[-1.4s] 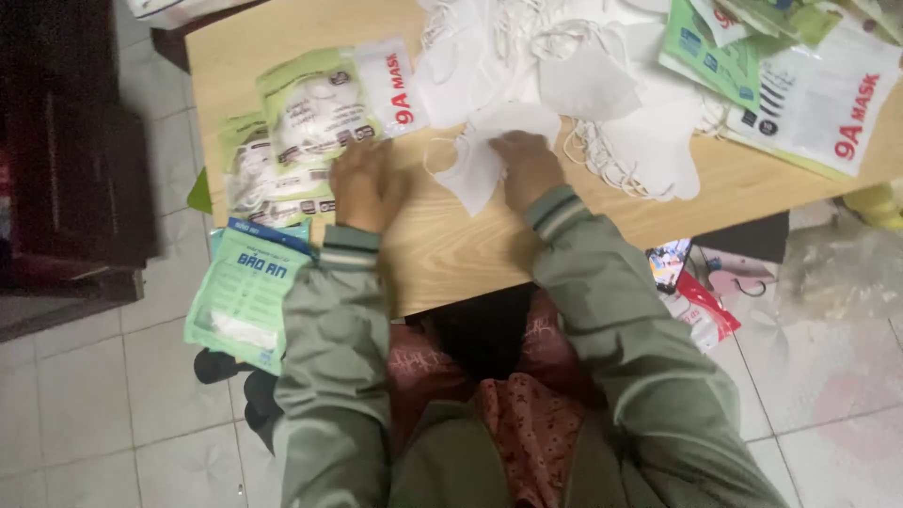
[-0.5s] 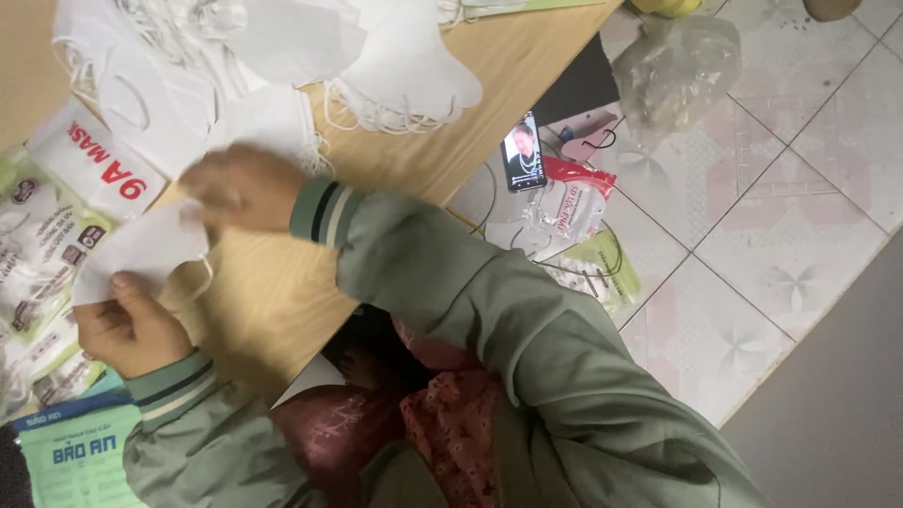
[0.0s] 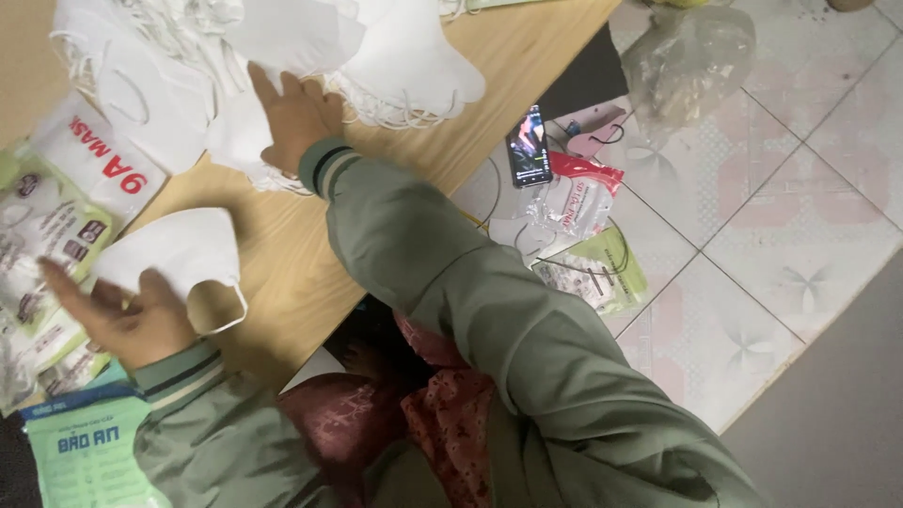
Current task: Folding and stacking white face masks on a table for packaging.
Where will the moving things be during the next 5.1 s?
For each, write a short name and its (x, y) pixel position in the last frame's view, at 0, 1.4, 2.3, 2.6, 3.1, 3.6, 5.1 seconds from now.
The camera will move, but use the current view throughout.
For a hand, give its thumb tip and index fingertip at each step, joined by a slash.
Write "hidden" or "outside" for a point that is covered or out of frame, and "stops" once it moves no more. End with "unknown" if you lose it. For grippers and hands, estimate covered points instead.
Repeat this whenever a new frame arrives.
stack of white face masks: (172, 254) (213, 247) (205, 241) (220, 242) stops
left hand: (144, 280)/(43, 267) (153, 247)/(148, 234) (137, 244)/(135, 231) (165, 246)/(153, 226) (167, 239)/(147, 227) (162, 239)/(155, 228) (161, 243)/(151, 230)
right hand: (266, 152)/(252, 63) (251, 142)/(248, 135) (204, 129)/(209, 116) (248, 143)/(246, 65) (261, 115)/(237, 90) (179, 110)/(189, 109) (195, 111)/(199, 108)

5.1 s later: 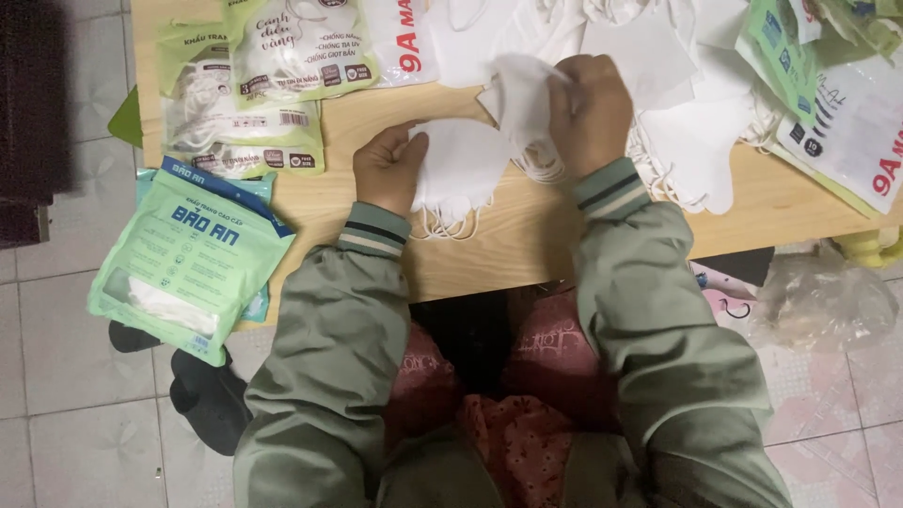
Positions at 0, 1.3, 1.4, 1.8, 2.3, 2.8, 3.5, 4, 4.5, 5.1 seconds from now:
white face mask: hidden hidden hidden hidden hidden hidden (541, 83) (468, 151) hidden hidden
right hand: (559, 77)/(558, 76) (530, 119)/(555, 65) (525, 123)/(556, 65) (524, 125)/(556, 86) (539, 132)/(559, 60) (541, 134)/(544, 74) (550, 89)/(567, 82) (471, 153)/(485, 141) (465, 172)/(474, 154) (542, 121)/(571, 79)

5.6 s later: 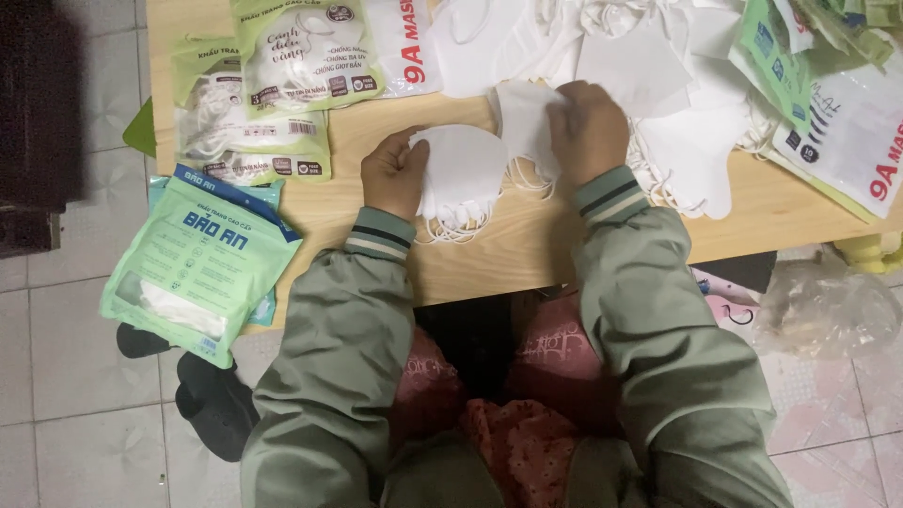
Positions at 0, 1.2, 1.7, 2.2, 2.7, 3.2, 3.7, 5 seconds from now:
stack of white face masks: (460, 169) (466, 175) (469, 174) (463, 174) (465, 184) (466, 177) (462, 177) (453, 193)
white face mask: hidden hidden hidden (547, 100) (471, 170) hidden hidden hidden
left hand: (421, 146)/(426, 129) (429, 147)/(430, 131) (428, 147)/(432, 131) (425, 146)/(429, 129) (424, 140)/(427, 129) (429, 147)/(430, 131) (433, 152)/(428, 135) (425, 146)/(432, 158)
right hand: (557, 105)/(559, 94) (529, 104)/(537, 97) (538, 127)/(556, 95) (566, 88)/(586, 84) (474, 159)/(484, 145) (538, 118)/(556, 97) (559, 108)/(557, 97) (470, 158)/(471, 152)

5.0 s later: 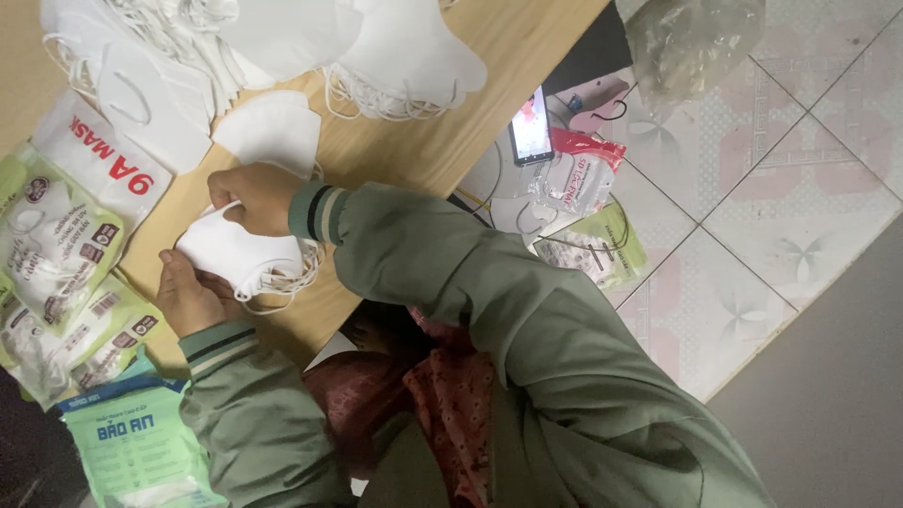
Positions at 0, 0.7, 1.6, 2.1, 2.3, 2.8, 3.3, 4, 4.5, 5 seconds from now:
stack of white face masks: (243, 254) (245, 241) (251, 249) (254, 234) (238, 230) (252, 238) (228, 246) (228, 246) (217, 241) (222, 239)
white face mask: (271, 130) (265, 138) (213, 168) (239, 220) hidden hidden hidden hidden hidden hidden
left hand: (163, 251)/(193, 245) (194, 256)/(142, 237) (191, 253)/(185, 239) (178, 241)/(188, 231) (174, 247)/(196, 236) (186, 248)/(206, 238) (156, 262)/(178, 249) (156, 281)/(180, 273) (157, 267)/(168, 247) (157, 267)/(169, 250)
right hand: (227, 213)/(222, 207) (286, 129)/(289, 94) (225, 147)/(219, 119) (243, 203)/(231, 172) (254, 180)/(242, 171) (251, 192)/(235, 182) (249, 218)/(237, 195) (225, 201)/(213, 190) (213, 172)/(223, 170) (308, 50)/outside

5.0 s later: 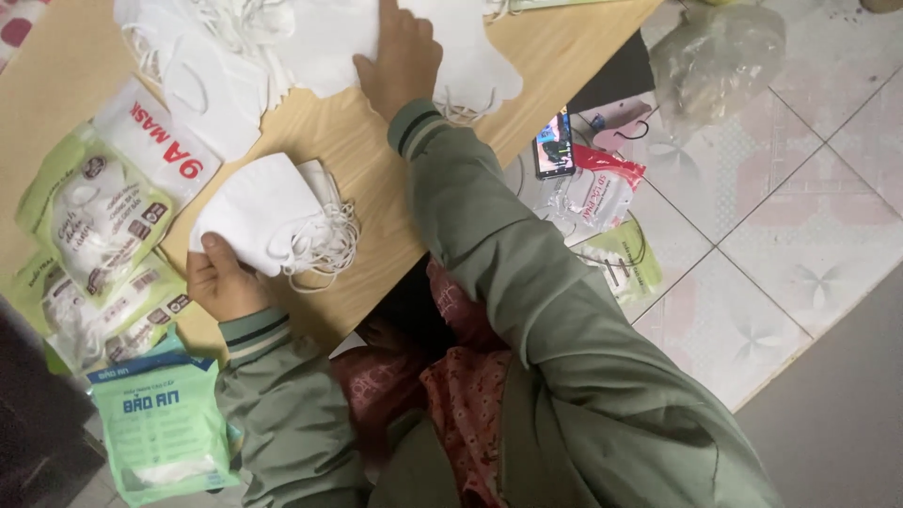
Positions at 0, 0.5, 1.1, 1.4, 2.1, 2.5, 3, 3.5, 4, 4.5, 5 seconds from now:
stack of white face masks: (265, 214) (264, 214) (260, 218) (260, 223) (267, 219) (267, 219) (261, 219) (259, 220) (293, 229) (267, 225) (270, 218)
small bunch of white face masks: (333, 49) (340, 102) (330, 125) stops
white face mask: hidden hidden hidden hidden hidden hidden (308, 139) (317, 230) (314, 234) hidden hidden
left hand: (207, 235)/(217, 221) (205, 235)/(222, 230) (199, 238)/(218, 232) (201, 239)/(212, 225) (207, 235)/(229, 235) (208, 234)/(222, 224) (206, 234)/(225, 270) (212, 231)/(218, 225) (256, 224)/(258, 217) (214, 230)/(225, 223) (221, 224)/(225, 264)
right hand: (355, 50)/outside (380, 79)/(346, 53) (373, 93)/(372, 63) (373, 92)/(368, 62) (382, 92)/(379, 82) (362, 88)/(353, 72) (324, 116)/(298, 123) (279, 207)/(271, 193) (266, 210)/(268, 193) (364, 105)/(361, 75) (390, 83)/(372, 64)

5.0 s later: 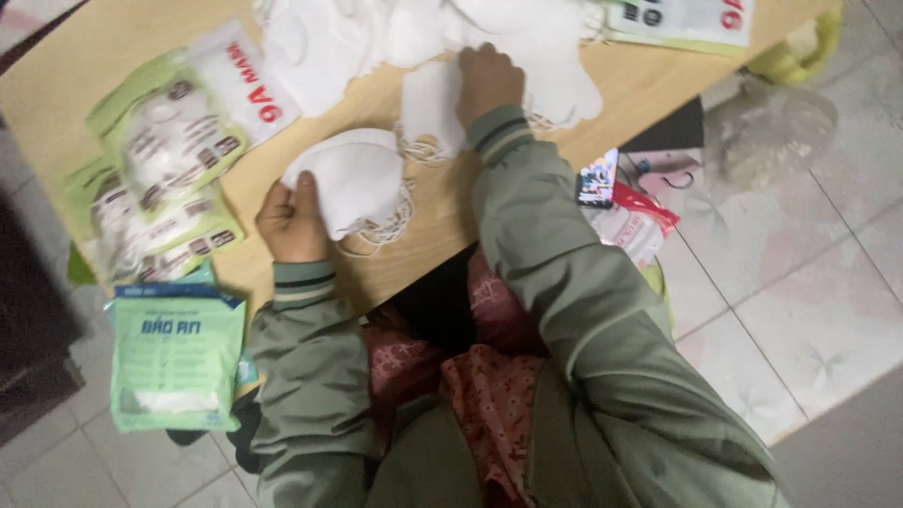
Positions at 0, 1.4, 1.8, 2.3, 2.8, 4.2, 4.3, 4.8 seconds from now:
stack of white face masks: (350, 181) (333, 180) (346, 192) (362, 207) (348, 184) (334, 184) (331, 190) (358, 207)
white face mask: hidden (398, 109) (378, 190) (374, 210) hidden hidden hidden hidden
white face mask: hidden hidden hidden hidden hidden (371, 136) (363, 176) (365, 199)
left hand: (305, 175)/(299, 214) (280, 181)/(286, 222) (314, 182)/(316, 180) (340, 197)/(329, 180) (306, 184)/(303, 189) (293, 185)/(290, 194) (294, 185)/(293, 185) (318, 181)/(320, 172)
right hand: (479, 86)/(467, 65) (405, 87)/(398, 75) (365, 158)/(371, 151) (345, 180)/(345, 165) (460, 114)/(455, 87) (374, 113)/(373, 99) (371, 141)/(357, 135) (353, 169)/(347, 157)

